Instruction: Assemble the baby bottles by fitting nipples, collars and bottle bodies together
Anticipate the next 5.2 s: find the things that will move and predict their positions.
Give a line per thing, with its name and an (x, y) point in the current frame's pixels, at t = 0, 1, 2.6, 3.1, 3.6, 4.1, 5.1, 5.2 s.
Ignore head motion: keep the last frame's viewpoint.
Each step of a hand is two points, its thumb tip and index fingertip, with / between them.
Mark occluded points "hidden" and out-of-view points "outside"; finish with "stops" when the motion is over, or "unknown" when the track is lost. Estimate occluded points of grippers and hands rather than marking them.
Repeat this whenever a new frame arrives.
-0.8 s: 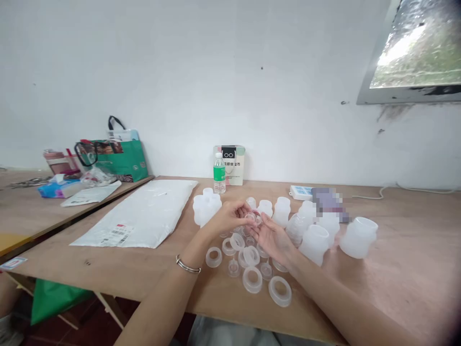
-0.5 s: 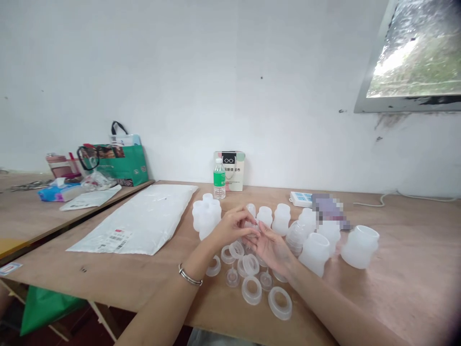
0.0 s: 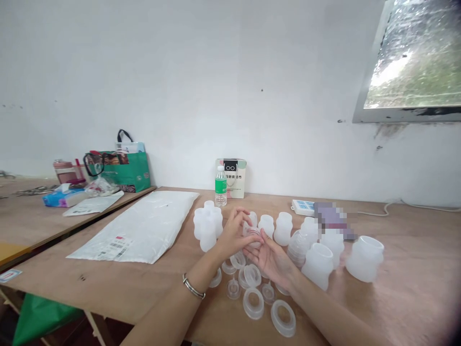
translucent screw collar: (249, 234) (256, 237) (252, 241) (253, 243) (253, 240) (253, 236) (261, 177) (264, 187)
clear silicone nipple: (254, 234) (256, 236) (253, 241) (254, 242) (253, 240) (253, 236) (261, 177) (264, 188)
left hand: (263, 239)/(253, 227) (265, 252)/(260, 232) (261, 248)/(252, 236) (262, 251)/(253, 238) (260, 245)/(252, 234) (259, 239)/(257, 233) (255, 178)/(253, 165) (259, 204)/(259, 181)
right hand: (259, 229)/(253, 232) (254, 239)/(253, 234) (251, 244)/(251, 240) (250, 245)/(249, 240) (252, 242)/(252, 239) (253, 240)/(253, 237) (265, 176)/(259, 172) (268, 183)/(260, 180)

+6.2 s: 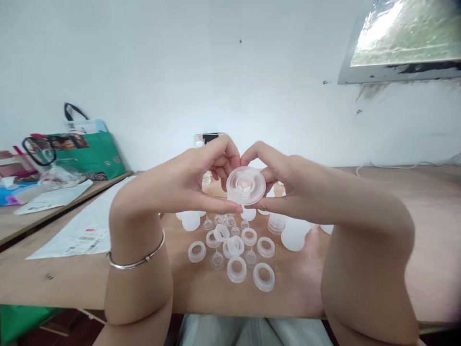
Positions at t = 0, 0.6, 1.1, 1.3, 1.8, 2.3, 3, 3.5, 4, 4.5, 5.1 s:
translucent screw collar: (246, 185) (246, 186) (242, 188) (243, 182) (241, 168) (220, 173) (220, 172) (248, 181) (251, 189) (245, 183) (199, 157)
clear silicone nipple: (246, 185) (246, 183) (242, 188) (243, 182) (243, 168) (230, 174) (230, 171) (249, 173) (251, 183) (244, 176) (194, 149)
frosted baby bottle body: (249, 213) (249, 213) (249, 213) (249, 213) (249, 213) (249, 213) (249, 213) (249, 213) (249, 213) (240, 200) hidden
left hand: (243, 209)/(240, 176) (249, 204)/(242, 177) (242, 208)/(233, 184) (241, 200)/(235, 183) (241, 185)/(240, 168) (223, 187)/(222, 177) (225, 186)/(219, 173) (254, 189)/(248, 180) (254, 199)/(252, 187) (248, 193)/(244, 183) (210, 174)/(211, 153)
right hand: (252, 202)/(243, 179) (254, 194)/(252, 183) (246, 203)/(251, 192) (244, 201)/(249, 188) (244, 185)/(247, 169) (223, 188)/(229, 174) (240, 169)/(230, 168) (255, 174)/(253, 178) (259, 185)/(253, 185) (247, 173)/(248, 173) (217, 195)/(220, 175)

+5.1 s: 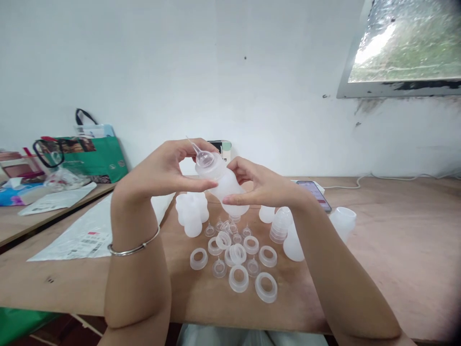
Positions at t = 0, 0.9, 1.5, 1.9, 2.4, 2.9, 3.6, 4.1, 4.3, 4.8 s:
translucent screw collar: (207, 164) (217, 147) (242, 189) (235, 163) (229, 179) (233, 171) (238, 180) (238, 191) (240, 188) (240, 183)
clear silicone nipple: (203, 157) (207, 143) (238, 182) (230, 155) (223, 171) (226, 161) (229, 177) (228, 188) (231, 185) (231, 179)
frosted baby bottle body: (228, 189) (235, 160) (251, 200) (249, 175) (244, 191) (251, 182) (253, 187) (255, 195) (258, 192) (256, 190)
left hand: (217, 181)/(218, 160) (229, 157)/(209, 158) (240, 212)/(268, 183) (251, 173)/(256, 154) (227, 199)/(242, 173) (243, 169)/(233, 160) (239, 190)/(238, 177) (241, 202)/(239, 188) (241, 200)/(245, 182) (243, 192)/(240, 184)
right hand: (224, 201)/(226, 181) (231, 174)/(238, 162) (248, 230)/(235, 214) (238, 199)/(232, 183) (239, 220)/(227, 201) (241, 206)/(235, 188) (247, 205)/(245, 191) (253, 215)/(247, 196) (254, 214)/(247, 196) (251, 210)/(250, 193)

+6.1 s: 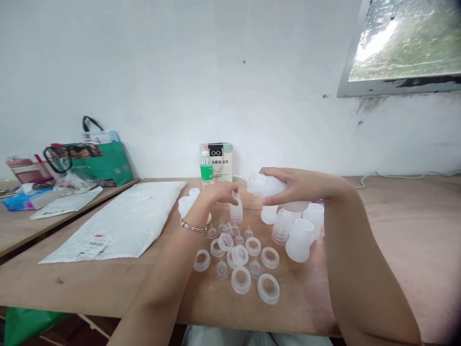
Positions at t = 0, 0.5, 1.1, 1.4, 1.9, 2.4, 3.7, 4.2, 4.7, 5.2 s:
translucent screw collar: (254, 184) (251, 188) (249, 198) (247, 197) (246, 187) (237, 157) hidden (225, 190) stops
clear silicone nipple: (247, 182) (243, 184) (239, 196) (238, 194) (237, 183) (231, 149) hidden (224, 183) stops
frosted baby bottle body: (272, 188) (266, 193) (264, 202) (263, 200) (259, 192) (246, 172) (225, 199) stops
clear dome cap: (236, 200) (221, 174) (234, 195) (234, 194) (230, 182) (230, 149) hidden (224, 182) stops
translucent screw collar: (225, 242) (225, 242) (225, 242) (225, 242) (225, 242) (225, 242) (225, 242) (225, 242) (225, 237) (232, 209)
clear silicone nipple: hidden hidden hidden (248, 233) (248, 233) (248, 233) (248, 233) (248, 233) (247, 232) (250, 211)
left hand: (239, 204)/(236, 196) (216, 180)/(218, 168) (246, 208)/(241, 195) (246, 207)/(243, 192) (244, 195)/(241, 181) (243, 163)/(234, 146) (232, 184)/(224, 170) (233, 233)/(232, 227) (233, 241)/(229, 242) (229, 203)/(227, 209)
right hand: (264, 203)/(263, 192) (262, 211)/(260, 194) (262, 221)/(252, 201) (258, 220)/(253, 200) (247, 209)/(246, 184) (237, 181)/(247, 155) (246, 176)/(247, 169) (246, 214)/(243, 216) (249, 230)/(248, 230) (244, 212)/(246, 207)

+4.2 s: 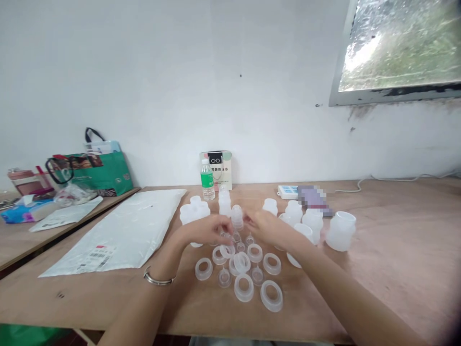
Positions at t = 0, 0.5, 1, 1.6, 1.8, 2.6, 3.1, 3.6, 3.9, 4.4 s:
translucent screw collar: (228, 249) (228, 244) (234, 217) (236, 224) (236, 222) (235, 233) (243, 241) stops
clear silicone nipple: (250, 239) (248, 239) (250, 218) (251, 215) (246, 217) (239, 235) (246, 242) stops
left hand: (234, 240)/(233, 234) (235, 248)/(231, 249) (230, 211)/(228, 217) (243, 237)/(236, 214) (238, 229)/(238, 214) (242, 241)/(233, 223) (247, 250)/(241, 229) (247, 248)/(240, 230) (242, 243)/(241, 229) (240, 244)/(237, 231)
right hand: (247, 221)/(244, 223) (250, 237)/(249, 237) (245, 219)/(246, 214) (256, 222)/(250, 212) (250, 227)/(242, 218) (248, 235)/(239, 231) (249, 245)/(242, 238) (247, 246)/(246, 239) (243, 250)/(248, 233) (241, 250)/(238, 229)

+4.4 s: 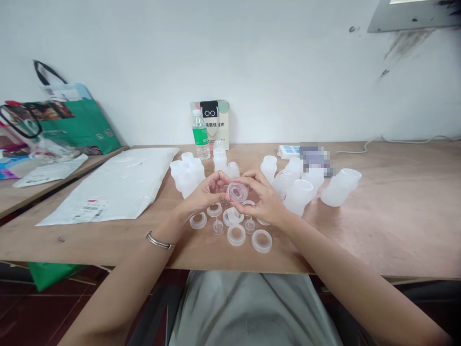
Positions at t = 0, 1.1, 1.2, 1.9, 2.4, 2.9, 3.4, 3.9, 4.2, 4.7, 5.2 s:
translucent screw collar: (237, 192) (239, 199) (239, 200) (240, 199) (241, 203) (237, 192) (228, 184) (225, 174) (224, 174) (219, 172) (224, 182)
clear silicone nipple: (236, 192) (237, 198) (237, 199) (237, 198) (238, 201) (234, 190) (225, 183) (221, 173) (220, 172) (216, 171) (221, 182)
frosted baby bottle body: (268, 169) (268, 169) (268, 169) (268, 169) (268, 169) (268, 169) (268, 169) (268, 169) (263, 170) (241, 168) (242, 185)
left hand: (232, 198)/(230, 186) (233, 197)/(228, 199) (233, 197)/(228, 198) (232, 197)/(227, 200) (232, 197)/(228, 199) (225, 185)/(232, 187) (224, 187)/(229, 178) (223, 178)/(225, 167) (221, 177)/(223, 166) (217, 174)/(219, 165) (224, 177)/(230, 175)
right hand: (233, 204)/(231, 183) (233, 210)/(236, 191) (233, 210)/(236, 190) (234, 209)/(240, 189) (234, 215)/(238, 194) (232, 206)/(233, 185) (241, 199)/(247, 169) (266, 165)/(274, 154) (263, 165)/(267, 157) (257, 141)/(255, 138) (240, 170)/(243, 168)

